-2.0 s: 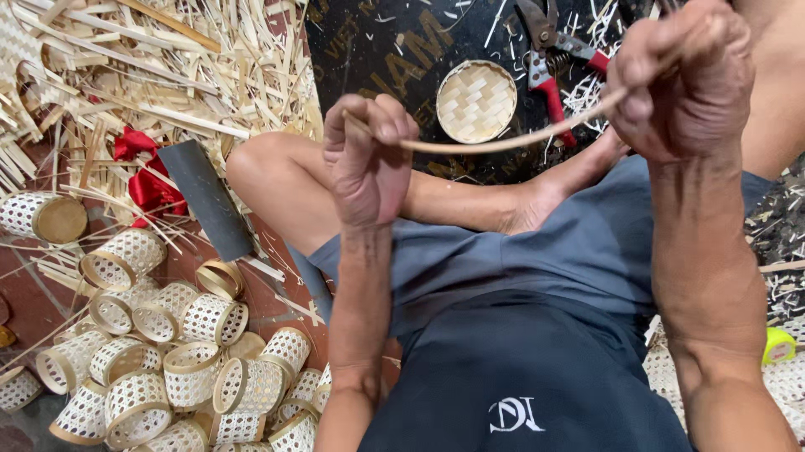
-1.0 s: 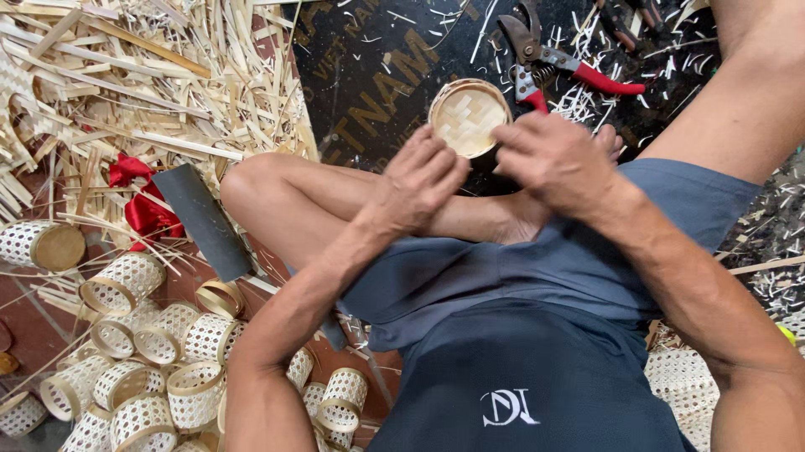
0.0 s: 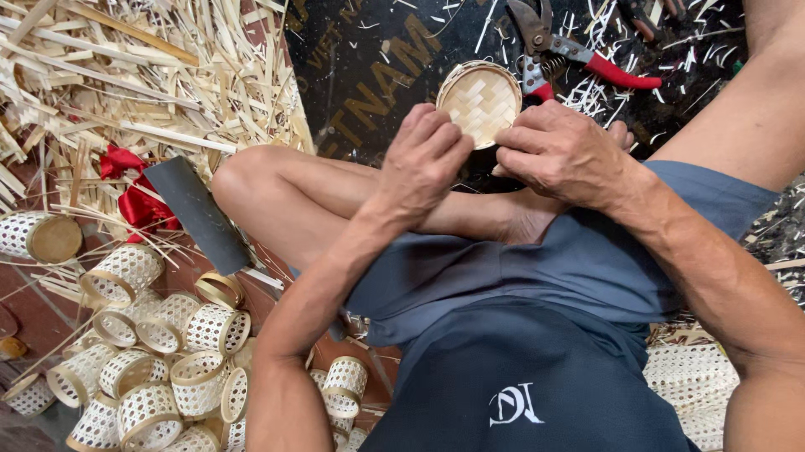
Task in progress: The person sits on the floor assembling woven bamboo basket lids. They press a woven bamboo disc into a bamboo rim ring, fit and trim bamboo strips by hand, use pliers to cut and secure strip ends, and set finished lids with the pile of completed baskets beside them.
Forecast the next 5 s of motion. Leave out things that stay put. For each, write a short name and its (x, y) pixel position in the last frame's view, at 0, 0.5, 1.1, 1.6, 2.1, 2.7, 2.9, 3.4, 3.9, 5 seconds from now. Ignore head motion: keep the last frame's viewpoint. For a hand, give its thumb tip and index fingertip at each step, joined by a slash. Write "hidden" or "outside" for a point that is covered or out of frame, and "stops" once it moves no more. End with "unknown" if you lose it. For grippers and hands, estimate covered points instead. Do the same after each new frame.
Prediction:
left hand: (464, 156)/(470, 138) (458, 164)/(467, 148) (460, 168)/(465, 154) (465, 164)/(470, 151) (464, 163)/(468, 146) (467, 154)/(467, 141) (463, 146)/(470, 130) (459, 150)/(475, 126) (466, 143)/(474, 121) (474, 156)/(477, 146)
right hand: (505, 173)/(511, 156) (488, 163)/(489, 151) (475, 143)/(475, 136) (508, 163)/(489, 152) (510, 167)/(493, 153) (495, 156)/(491, 149) (483, 145)/(490, 143) (487, 146)/(486, 137) (486, 140)/(489, 135) (505, 152)/(498, 149)

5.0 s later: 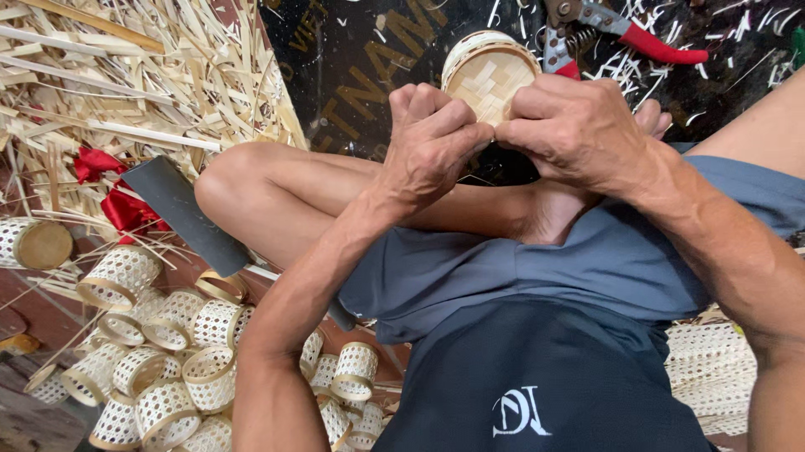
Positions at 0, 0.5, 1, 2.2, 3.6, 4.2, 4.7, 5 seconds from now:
thin bamboo rim strip: (493, 46) (486, 35) (479, 36) (475, 23) (481, 19) (442, 42) (438, 45) (434, 54)
small round woven bamboo basket: (491, 79) (484, 70) (479, 70) (475, 61) (480, 57) (465, 68) stops
left hand: (485, 142)/(488, 130) (483, 122)/(489, 104) (474, 123)/(486, 98) (489, 117)/(491, 109) (484, 113)/(484, 103) (473, 116)/(480, 98) stops
right hand: (519, 134)/(511, 132) (499, 123)/(505, 107) (501, 115)/(526, 101) (506, 104)/(515, 83) (500, 108)/(515, 101) (493, 110)/(522, 105) (493, 107)/(523, 108) (499, 114)/(509, 101)

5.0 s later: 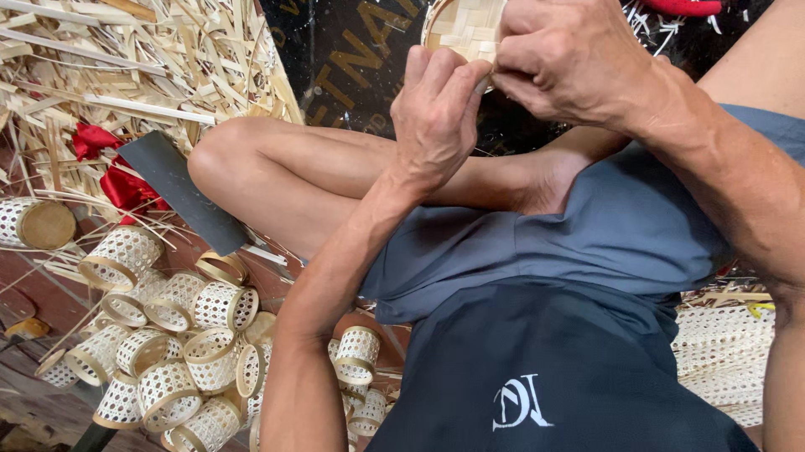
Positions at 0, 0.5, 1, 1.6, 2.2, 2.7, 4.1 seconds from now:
thin bamboo rim strip: (431, 14) (449, 4) outside outside outside outside outside
small round woven bamboo basket: (467, 28) (479, 32) (477, 31) (479, 26) (485, 22) (488, 35) (501, 24)
red-handled pruning shears: (677, 5) (677, 5) (677, 5) (677, 5) (677, 5) (677, 5) (618, 33)
left hand: (476, 85)/(486, 61) (485, 90)/(491, 72) (485, 98)/(494, 77) (489, 96)/(500, 81) (486, 93)/(494, 77) (485, 99)/(491, 88) (465, 37)/(457, 16)
right hand: (502, 80)/(513, 65) (504, 80)/(518, 63) (509, 88)/(521, 66) (515, 74)/(525, 54) (517, 83)/(526, 69) (565, 73)/(566, 65) (619, 62)/outside

